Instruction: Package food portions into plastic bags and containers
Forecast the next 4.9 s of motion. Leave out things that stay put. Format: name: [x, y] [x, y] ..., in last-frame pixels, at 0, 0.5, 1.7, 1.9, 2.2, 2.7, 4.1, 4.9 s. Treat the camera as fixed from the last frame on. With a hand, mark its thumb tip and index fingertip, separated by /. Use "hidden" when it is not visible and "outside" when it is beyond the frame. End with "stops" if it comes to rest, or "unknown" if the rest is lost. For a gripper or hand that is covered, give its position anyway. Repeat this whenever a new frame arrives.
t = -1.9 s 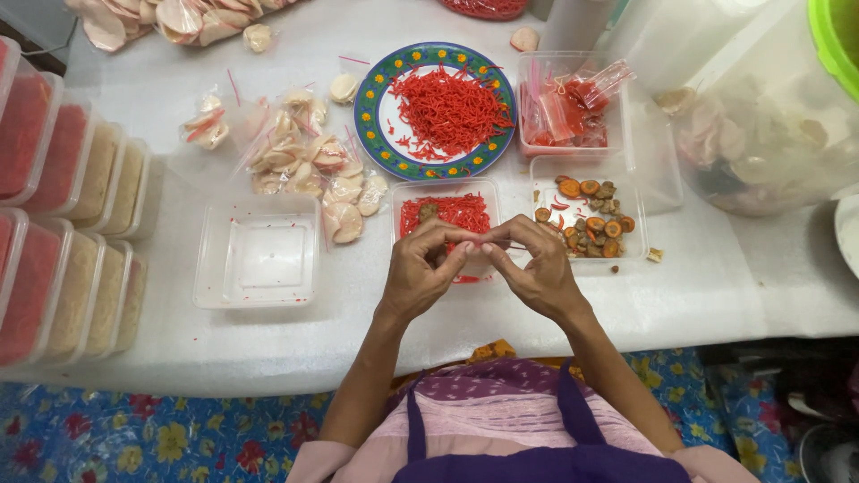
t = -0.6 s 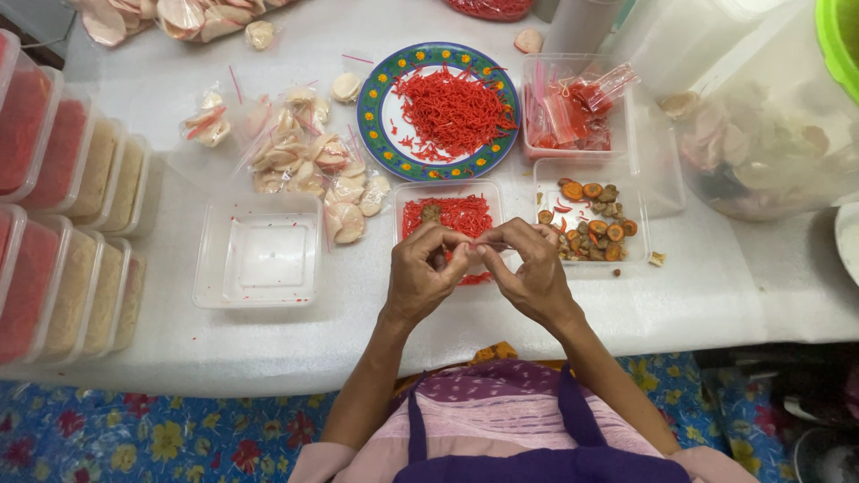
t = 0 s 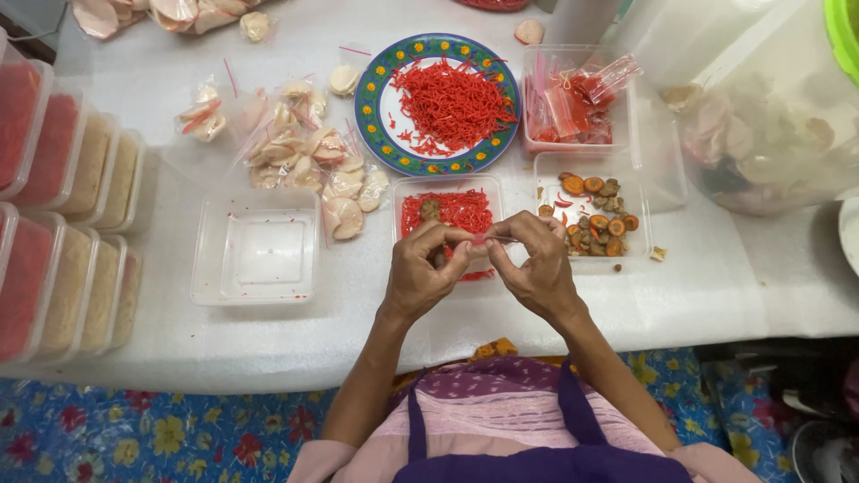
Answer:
left hand: [468, 243]/[475, 236] [465, 242]/[471, 235] [470, 247]/[474, 241] [474, 250]/[479, 242] [469, 248]/[473, 242] [473, 249]/[475, 246] [483, 254]/[483, 251] [476, 255]/[478, 252]

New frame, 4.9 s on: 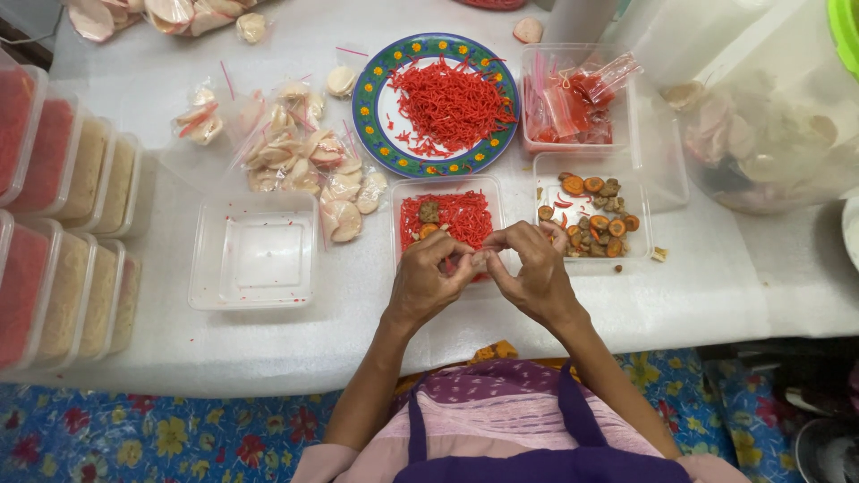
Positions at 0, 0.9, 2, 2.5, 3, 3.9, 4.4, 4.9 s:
left hand: [474, 258]/[476, 255] [469, 252]/[474, 244] [467, 250]/[472, 242] [466, 250]/[473, 244] [462, 245]/[467, 237] [466, 256]/[471, 249] stops
right hand: [487, 252]/[487, 246] [489, 251]/[486, 246] [489, 246]/[487, 246] [494, 244]/[494, 244] [493, 245]/[489, 241] [500, 250]/[496, 243] [509, 249]/[504, 244] [500, 250]/[498, 245]

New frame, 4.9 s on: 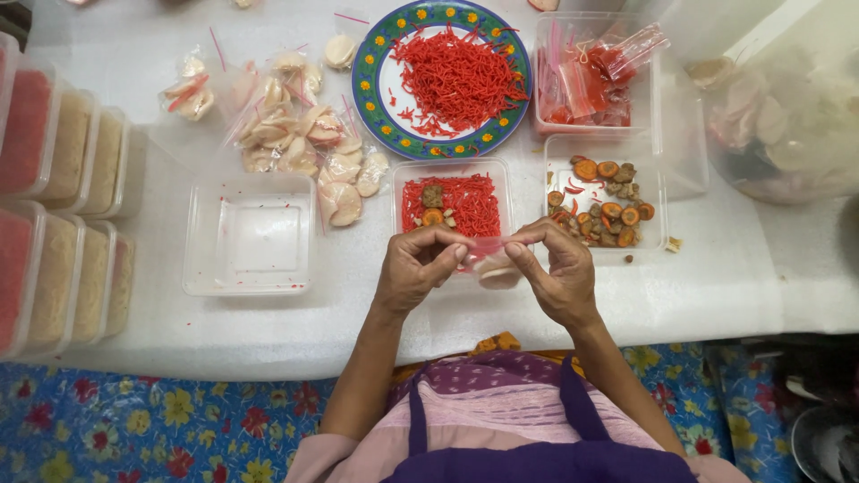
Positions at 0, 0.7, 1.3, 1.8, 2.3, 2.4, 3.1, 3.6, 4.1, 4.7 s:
small zip bag of white crackers: [494, 264] [489, 255] [481, 244] [485, 239] [484, 226] [484, 216] [479, 198] [479, 192] [474, 191] [471, 192]
left hand: [467, 251]/[473, 243] [463, 238]/[471, 231] [455, 231]/[472, 222] [470, 245]/[470, 227] [472, 243]/[470, 213] [468, 228]/[466, 204] [469, 203]/[463, 185] [469, 189]/[464, 173] [439, 197]/[457, 159] [450, 205]/[456, 176]
right hand: [508, 245]/[505, 239] [483, 263]/[484, 232] [475, 256]/[480, 233] [480, 248]/[481, 219] [486, 233]/[487, 207] [489, 222]/[490, 192] [495, 200]/[496, 178] [492, 202]/[495, 180] [485, 203]/[483, 179] [482, 199]/[482, 180]

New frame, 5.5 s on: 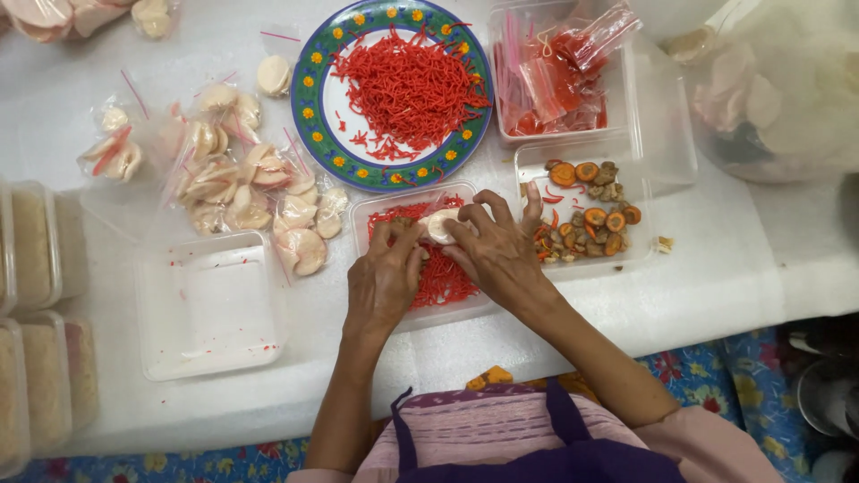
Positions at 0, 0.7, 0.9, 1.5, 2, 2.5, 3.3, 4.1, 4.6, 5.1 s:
small sachet of red sauce: [542, 91] [542, 91] [542, 91] [534, 81] [543, 86] [549, 122] [441, 297] [416, 307] [421, 290] [413, 291]
left hand: [421, 251]/[424, 228] [415, 287]/[418, 269] [408, 297]/[415, 281] [403, 297]/[408, 282] [403, 296]/[409, 283] [404, 294]/[408, 276] [432, 310]/[434, 302] [411, 313]/[411, 303] [409, 304]/[409, 295] [402, 307]/[400, 293]
right hand: [445, 247]/[450, 224] [533, 170]/[533, 150] [543, 129]/[547, 115] [540, 107]/[549, 102] [556, 94]/[560, 93] [562, 129]/[560, 122] [453, 287]/[449, 282] outside unknown

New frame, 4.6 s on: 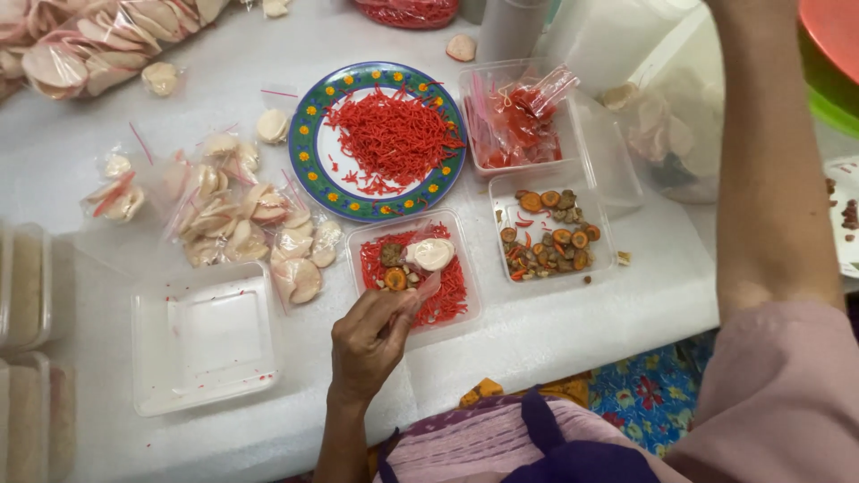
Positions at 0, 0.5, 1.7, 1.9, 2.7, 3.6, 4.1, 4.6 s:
small sachet of red sauce: [423, 291] [416, 292] [460, 316] [454, 310] [437, 312] [442, 325] [440, 311] [428, 312]
left hand: [413, 305]/[413, 296] [407, 307]/[405, 293] [451, 310]/[455, 302] [443, 305]/[448, 298] [428, 304]/[434, 300] [438, 316]/[442, 315] [418, 303]/[423, 303] [419, 302]/[423, 301]

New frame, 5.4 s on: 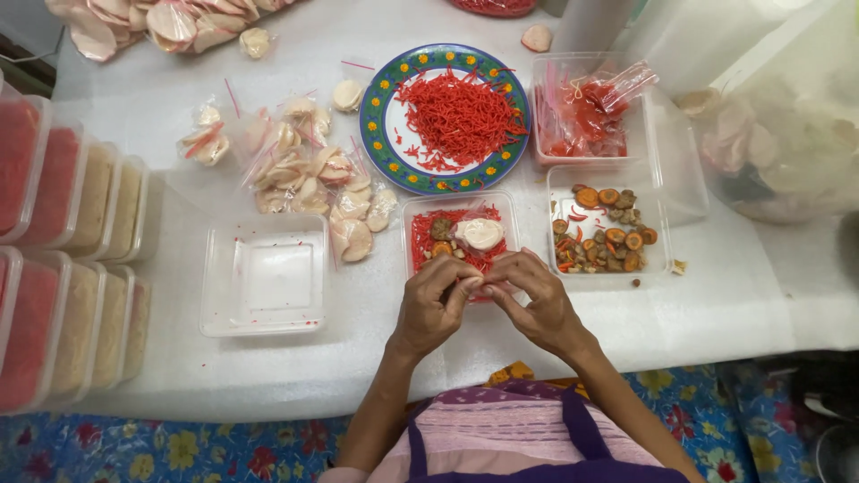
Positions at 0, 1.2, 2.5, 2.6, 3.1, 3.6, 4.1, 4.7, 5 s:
small sachet of red sauce: [482, 286] [486, 254] [477, 280] [472, 282] [479, 264] stops
left hand: [479, 277]/[484, 277] [468, 253]/[466, 246] [476, 284]/[499, 255] [473, 285]/[490, 261] [463, 260]/[470, 250] [464, 252]/[462, 243] [464, 243]/[460, 233] [458, 242]/[459, 236] [461, 253]/[462, 245]
right hand: [484, 288]/[482, 281] [509, 250]/[511, 247] [482, 283]/[478, 292] [478, 287]/[474, 293] [493, 272]/[497, 264] [500, 241]/[504, 238] [501, 237]/[508, 234] [504, 243]/[507, 237] [503, 251]/[505, 245]

